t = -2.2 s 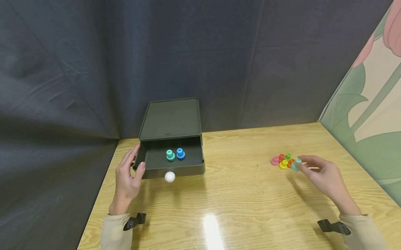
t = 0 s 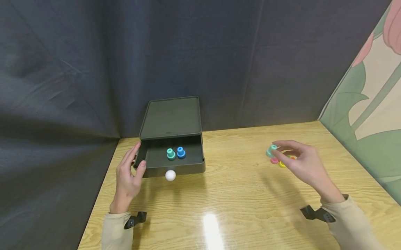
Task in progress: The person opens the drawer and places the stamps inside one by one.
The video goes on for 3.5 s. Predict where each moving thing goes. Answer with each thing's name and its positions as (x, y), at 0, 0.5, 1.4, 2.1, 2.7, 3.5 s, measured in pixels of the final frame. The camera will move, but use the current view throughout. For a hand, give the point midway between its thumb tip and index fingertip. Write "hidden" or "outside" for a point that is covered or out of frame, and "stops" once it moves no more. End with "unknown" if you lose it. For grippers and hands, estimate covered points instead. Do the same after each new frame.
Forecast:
teal stamp: (272, 151) (265, 149) (238, 144) (213, 142) (197, 142) (192, 150)
right hand: (277, 148) (270, 146) (244, 142) (219, 141) (203, 141) (195, 148)

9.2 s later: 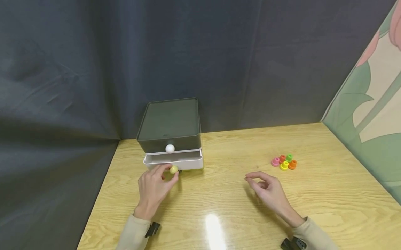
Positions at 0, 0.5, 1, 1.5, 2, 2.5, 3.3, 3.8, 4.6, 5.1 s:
white drawer with yellow-green knob: (174, 160) (173, 166) (173, 170) stops
orange stamp: (293, 165) (293, 165) (293, 165) (293, 165) (293, 165) (292, 165) (295, 160) (276, 160) (251, 163) (238, 163)
left hand: (178, 170) (178, 179) (177, 190) (177, 194) (149, 178) stops
right hand: (251, 179) (254, 178) (268, 169) (294, 159) (300, 162) (298, 164) (303, 158) (284, 159) (258, 162) (245, 163)

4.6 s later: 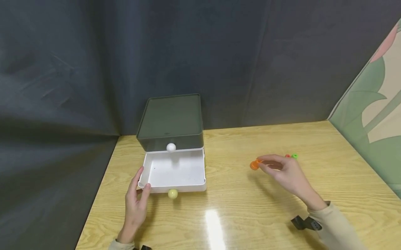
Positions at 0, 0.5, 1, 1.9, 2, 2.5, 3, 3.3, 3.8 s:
orange stamp: (256, 164) (241, 164) (225, 163) (194, 165) (191, 165) (176, 168) (172, 172) stops
right hand: (263, 162) (249, 163) (232, 162) (199, 164) (196, 164) (181, 167) (175, 172) (175, 172) (178, 168)

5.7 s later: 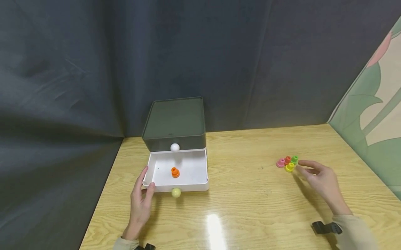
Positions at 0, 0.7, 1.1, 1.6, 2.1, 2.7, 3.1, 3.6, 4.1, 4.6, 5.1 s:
yellow stamp: (289, 167) (289, 167) (290, 168) (292, 165) (285, 163) (277, 164) (267, 163) (252, 163) (232, 163) (207, 164) (190, 165)
right hand: (302, 165) (295, 166) (297, 166) (299, 162) (293, 161) (284, 161) (273, 162) (259, 162) (239, 162) (214, 163) (196, 164)

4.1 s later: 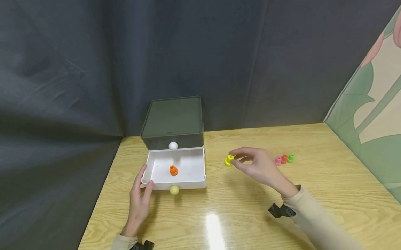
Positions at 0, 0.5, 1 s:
yellow stamp: (229, 160) (204, 162) (188, 163)
right hand: (236, 160) (211, 161) (194, 162)

